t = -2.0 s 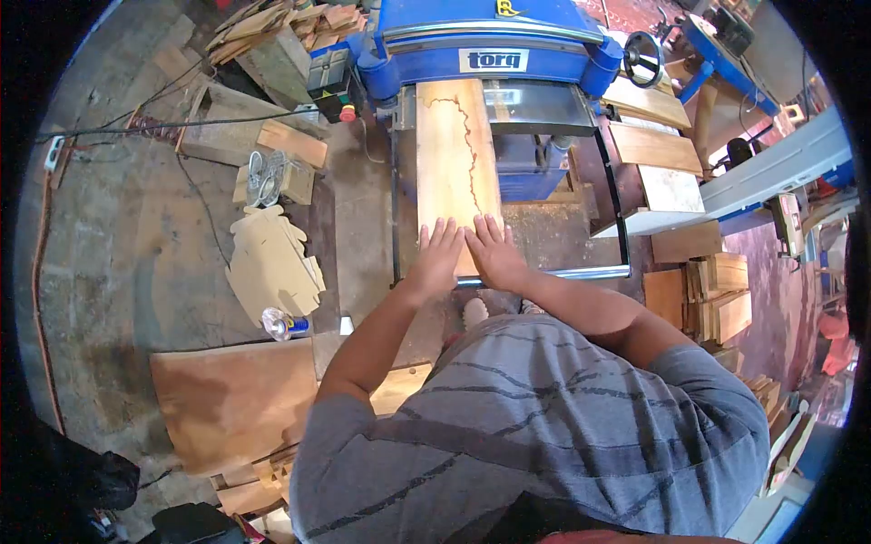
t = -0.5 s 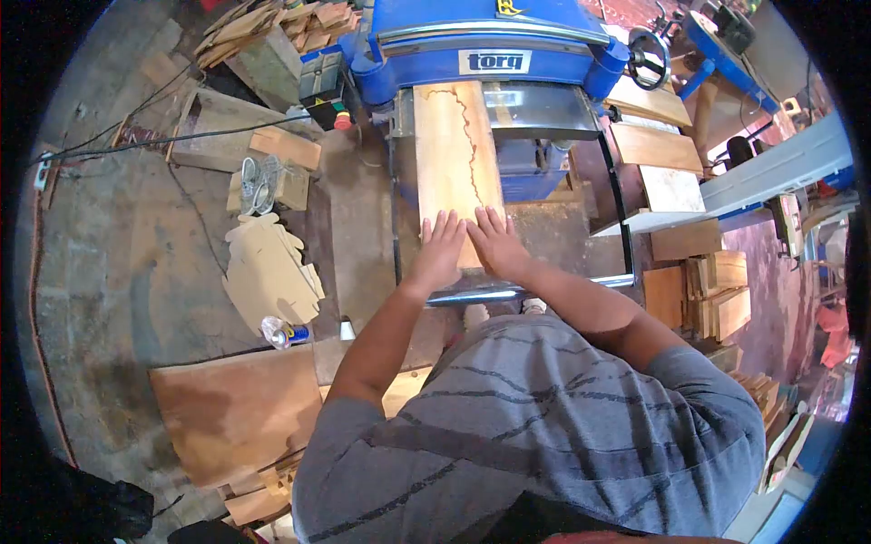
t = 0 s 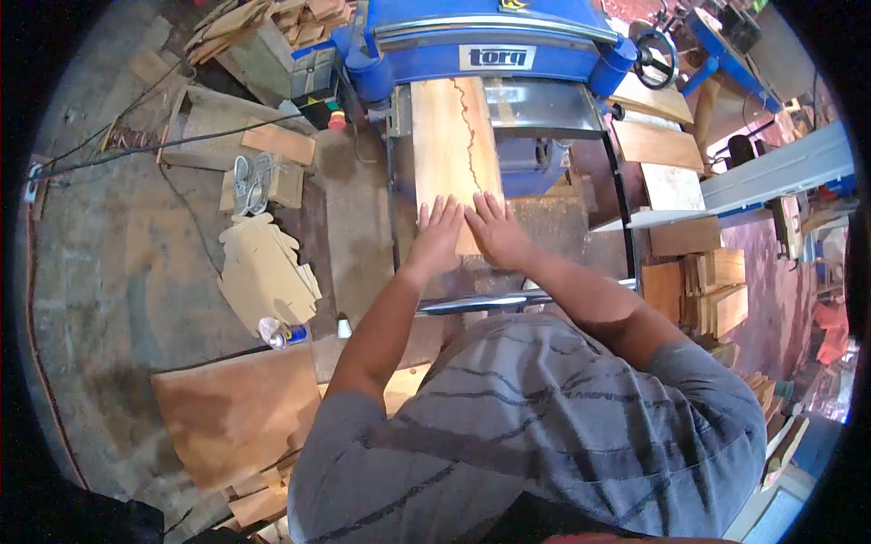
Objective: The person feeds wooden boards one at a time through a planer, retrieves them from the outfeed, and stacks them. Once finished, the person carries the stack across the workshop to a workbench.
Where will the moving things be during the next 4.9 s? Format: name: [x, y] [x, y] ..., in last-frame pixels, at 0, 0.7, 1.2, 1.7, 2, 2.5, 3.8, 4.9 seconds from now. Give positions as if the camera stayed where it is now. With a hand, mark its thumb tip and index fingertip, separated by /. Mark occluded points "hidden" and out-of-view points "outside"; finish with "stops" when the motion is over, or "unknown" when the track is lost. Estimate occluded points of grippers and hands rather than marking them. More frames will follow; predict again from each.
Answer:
pale wooden board with dark crack: [455, 152] [453, 136] [451, 122] [451, 113] [454, 115] [455, 107] [458, 86] [458, 86]
reddish-brown wooden board: [659, 146] [659, 146] [659, 146] [659, 146] [659, 146] [659, 146] [665, 137] [717, 200]
left hand: [451, 254]/[460, 210] [454, 218]/[457, 173] [456, 202]/[456, 155] [453, 183]/[455, 142] [453, 172]/[453, 134] [454, 157]/[459, 127] [635, 176]/[629, 173] [666, 195]/[658, 179]
right hand: [482, 235]/[470, 208] [481, 207]/[465, 178] [479, 188]/[464, 159] [475, 167]/[463, 142] [510, 177]/[508, 140] [606, 218]/[626, 189] [623, 157]/[620, 163] [694, 260]/[689, 257]

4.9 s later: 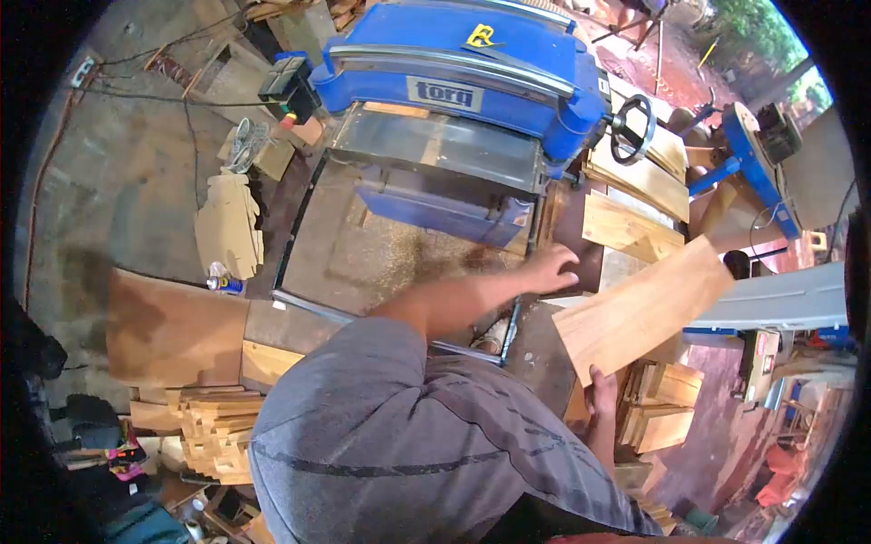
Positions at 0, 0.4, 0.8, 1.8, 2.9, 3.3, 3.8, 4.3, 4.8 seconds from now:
reddish-brown wooden board: [645, 307] [517, 223] [358, 252] [352, 244] [374, 176] [381, 167] [391, 160] [409, 134] [409, 134]
left hand: [574, 281]/[576, 262] [509, 315]/[521, 271] [373, 262]/[407, 269] [326, 300]/[331, 276] [344, 251]/[353, 211] [353, 240]/[359, 195] [356, 229]/[364, 180] [557, 260]/[563, 246] [550, 255]/[548, 247]
right hand: [591, 365]/[591, 360] [499, 407]/[513, 371] [378, 387]/[349, 345] [358, 335]/[343, 304] [361, 246]/[360, 217] [363, 227]/[363, 203] [463, 303]/[476, 276] [576, 309]/[576, 304] [587, 239]/[583, 243]

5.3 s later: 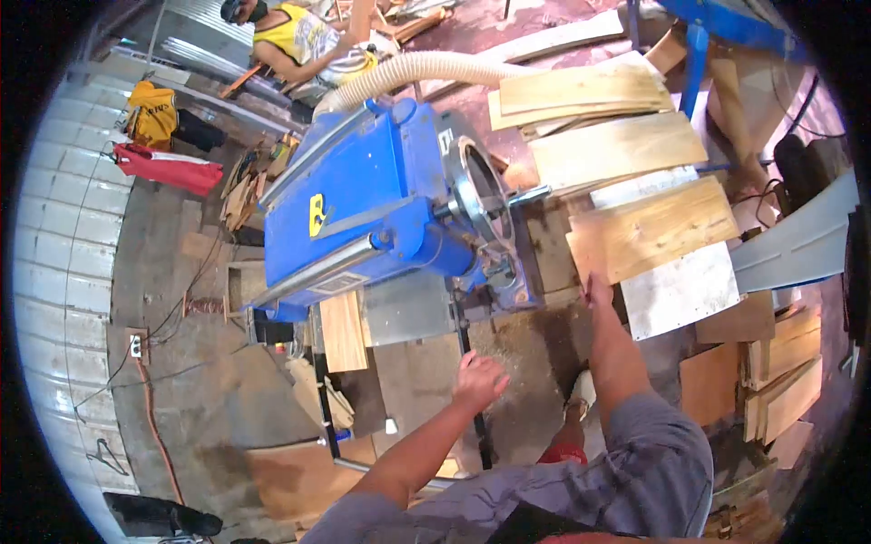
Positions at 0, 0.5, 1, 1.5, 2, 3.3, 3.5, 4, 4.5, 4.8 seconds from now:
yellow wooden board with knots: [656, 228] [655, 308] [572, 438] [413, 437] [409, 473] [394, 367] [395, 361] [396, 345] [397, 336] [404, 338]
left hand: [506, 379]/[501, 372] [507, 381]/[500, 377] [480, 459]/[503, 447] [414, 439]/[436, 432] [420, 474]/[451, 468] [413, 433]/[398, 406] [414, 427]/[399, 395] [416, 410]/[399, 373] [410, 404]/[395, 361] [408, 395]/[391, 351]
right hand: [592, 270]/[588, 277] [625, 377]/[622, 365] [507, 530]/[524, 511] outside/[421, 526] [429, 539]/[398, 526] [419, 430]/[408, 408] [417, 425]/[406, 402] [417, 409]/[403, 385] [417, 395]/[406, 370] [453, 428]/[452, 404]

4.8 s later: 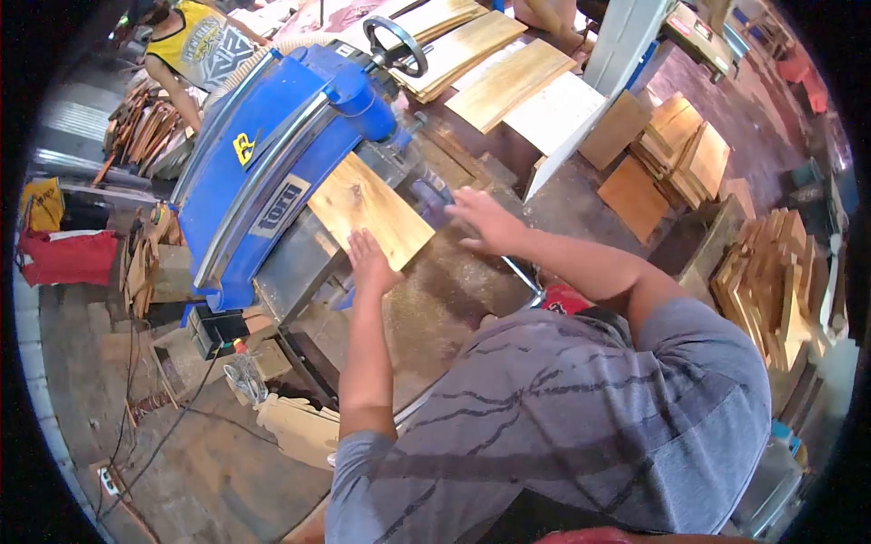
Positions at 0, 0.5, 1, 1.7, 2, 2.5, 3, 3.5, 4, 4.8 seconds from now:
yellow wooden board with knots: [367, 211] [361, 199] [349, 181] [349, 181] [349, 181] [349, 181] [349, 181] hidden hidden hidden
plain pale yellow wooden board: [510, 84] [510, 84] [510, 84] [514, 82] [521, 79] [552, 47] [598, 131] [440, 294] [382, 360] [337, 342]
left hand: [399, 274]/[361, 230] [406, 246]/[373, 212] [480, 176]/[470, 177] [480, 177]/[473, 175] [480, 176]/[474, 175] [482, 171]/[475, 174] [562, 169]/[580, 162] [413, 313]/[420, 294] [385, 397]/[385, 376] [402, 420]/[364, 394]
right hand: [466, 244]/[451, 207] [539, 203]/[535, 179] [498, 146]/[496, 132] [453, 105]/[453, 99] [459, 108]/[459, 104] [554, 66]/[554, 40] [717, 223]/[711, 191] [575, 389]/[554, 357] [458, 424]/[417, 427] [404, 401]/[372, 389]

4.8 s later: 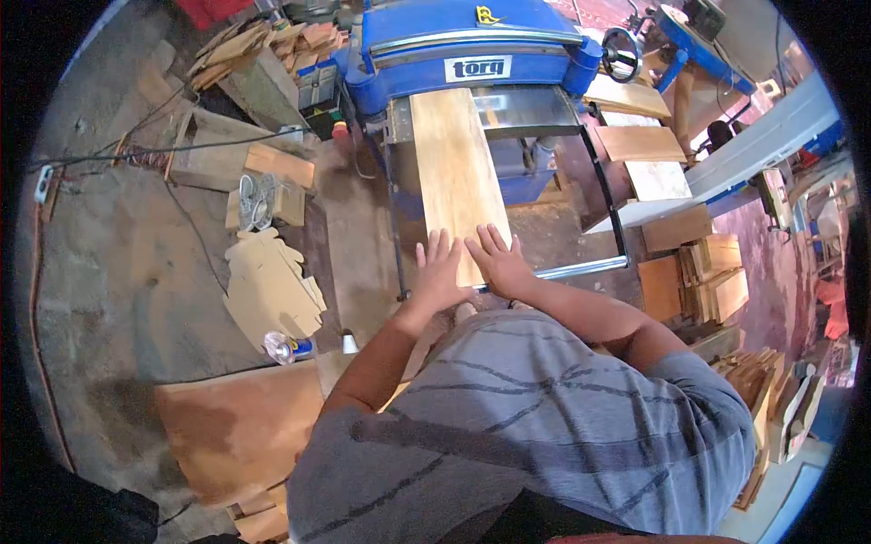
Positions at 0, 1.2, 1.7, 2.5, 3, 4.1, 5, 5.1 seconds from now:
plain pale yellow wooden board: [459, 184] [452, 143] [451, 136] [452, 110] stops
orange-tan wooden board: [641, 144] [641, 144] [641, 144] [641, 144] [641, 144] [661, 149] [625, 165] [586, 154]
left hand: [471, 289]/[457, 239] [453, 224]/[456, 182] [453, 216]/[455, 165] [615, 164]/[616, 154] [609, 165]/[603, 160] [612, 164]/[607, 160] [613, 158]/[627, 176] [582, 164]/[603, 177]
right hand: [487, 271]/[470, 239] [481, 212]/[467, 183] [478, 201]/[465, 172] [632, 205]/[629, 208] [606, 162]/[603, 165] [658, 178]/[653, 176] [646, 321]/[654, 317] [623, 326]/[633, 308]

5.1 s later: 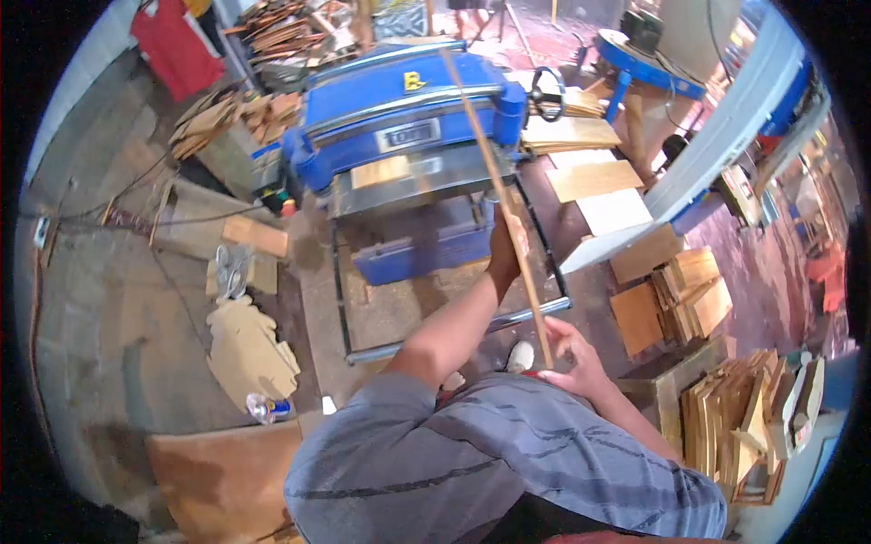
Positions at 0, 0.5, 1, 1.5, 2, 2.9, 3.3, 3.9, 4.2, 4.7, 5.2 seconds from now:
orange-tan wooden board: [504, 204] [416, 282] [401, 270] [393, 234] [389, 217] [386, 206] [392, 206] [388, 199] [389, 185] stops
left hand: [497, 215]/[521, 223] [392, 305]/[419, 295] [401, 323]/[377, 306] [403, 322]/[392, 285] [394, 303]/[386, 261] [388, 278]/[380, 235] [386, 269]/[380, 221] [395, 246]/[383, 214] [522, 226]/[516, 205] [560, 219]/[552, 212] [559, 220]/[554, 214]
right hand: [543, 369]/[551, 350] [473, 361]/[443, 339] [435, 347]/[417, 324] [413, 306]/[400, 284] [408, 289]/[397, 266] [409, 266]/[395, 237] [494, 283]/[496, 256] [586, 276]/[588, 259] [582, 253]/[581, 247] [564, 204]/[561, 210] [581, 196]/[577, 200]

